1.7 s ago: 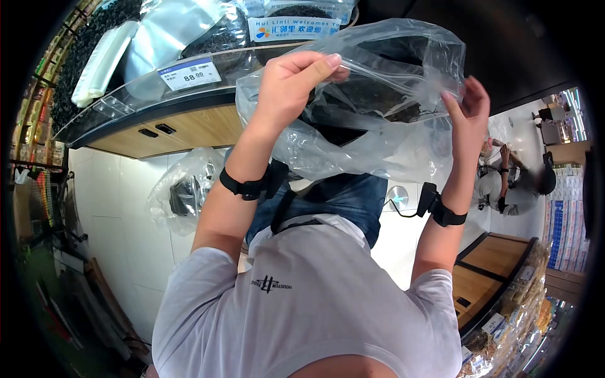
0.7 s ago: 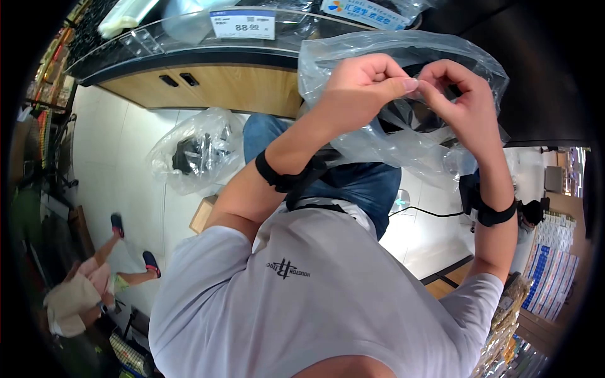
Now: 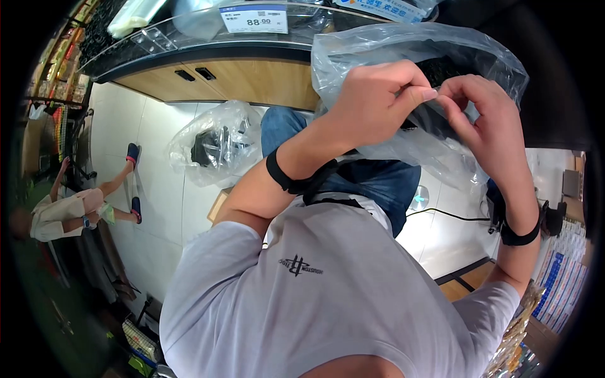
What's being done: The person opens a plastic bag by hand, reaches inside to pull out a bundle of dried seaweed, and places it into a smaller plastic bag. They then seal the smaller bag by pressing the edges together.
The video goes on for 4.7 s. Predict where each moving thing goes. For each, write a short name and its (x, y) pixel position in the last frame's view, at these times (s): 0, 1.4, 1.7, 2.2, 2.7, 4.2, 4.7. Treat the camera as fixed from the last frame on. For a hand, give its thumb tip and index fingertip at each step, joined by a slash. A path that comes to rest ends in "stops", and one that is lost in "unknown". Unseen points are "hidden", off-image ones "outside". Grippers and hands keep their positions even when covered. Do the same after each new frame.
small clear zip bag of dried seaweed: (425, 115) (470, 116) (463, 107) (471, 105) (481, 93) (476, 103) (471, 99)
left hand: (427, 92)/(422, 88) (469, 96)/(459, 85) (446, 69)/(433, 61) (427, 41)/(410, 35) (416, 0)/outside (416, 31)/(416, 25) (409, 35)/(410, 28)
right hand: (446, 100)/(450, 93) (496, 120)/(503, 121) (500, 111)/(506, 112) (520, 117)/(526, 116) (537, 113)/(541, 108) (524, 134)/(527, 130) (523, 138)/(529, 137)

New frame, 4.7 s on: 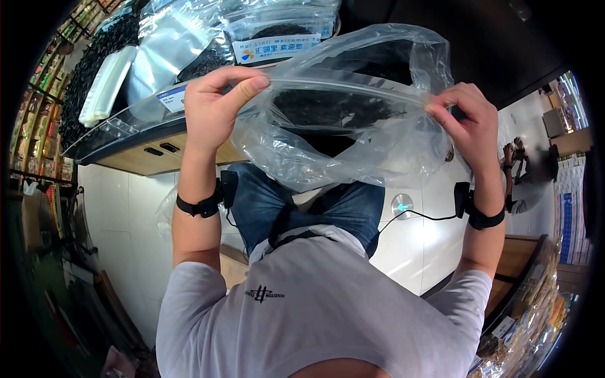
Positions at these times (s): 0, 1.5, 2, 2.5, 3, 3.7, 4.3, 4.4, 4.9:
small clear zip bag of dried seaweed: (338, 104) (303, 157) (313, 164) (331, 148) (343, 130) (364, 103) (371, 121) (368, 116) (365, 125)
left hand: (260, 81)/(261, 74) (298, 142)/(297, 133) (303, 148)/(301, 143) (281, 126)/(279, 121) (263, 98)/(263, 90) (375, 48)/(370, 14) (433, 96)/(425, 90) (431, 94)/(422, 88) (431, 108)/(421, 96)
right hand: (427, 106)/(436, 101) (318, 143)/(321, 138) (330, 154)/(334, 148) (395, 155)/(400, 149) (432, 145)/(438, 142) (426, 97)/(427, 95) (429, 99)/(429, 95) (432, 99)/(432, 94) (426, 103)/(424, 98)

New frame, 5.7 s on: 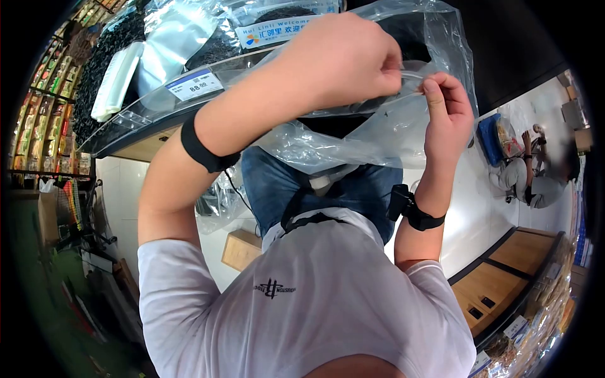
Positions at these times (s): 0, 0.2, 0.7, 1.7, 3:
small clear zip bag of dried seaweed: (326, 107) (328, 123) (339, 126) (345, 130) (310, 117)
left hand: (387, 75)/(382, 64) (407, 83)/(401, 74) (414, 90)/(407, 83) (366, 91)/(363, 90) (258, 110)/(257, 105)
right hand: (425, 80)/(426, 75) (421, 82)/(423, 76) (426, 91)/(427, 86) (422, 96)/(421, 94) (411, 103)/(412, 100)

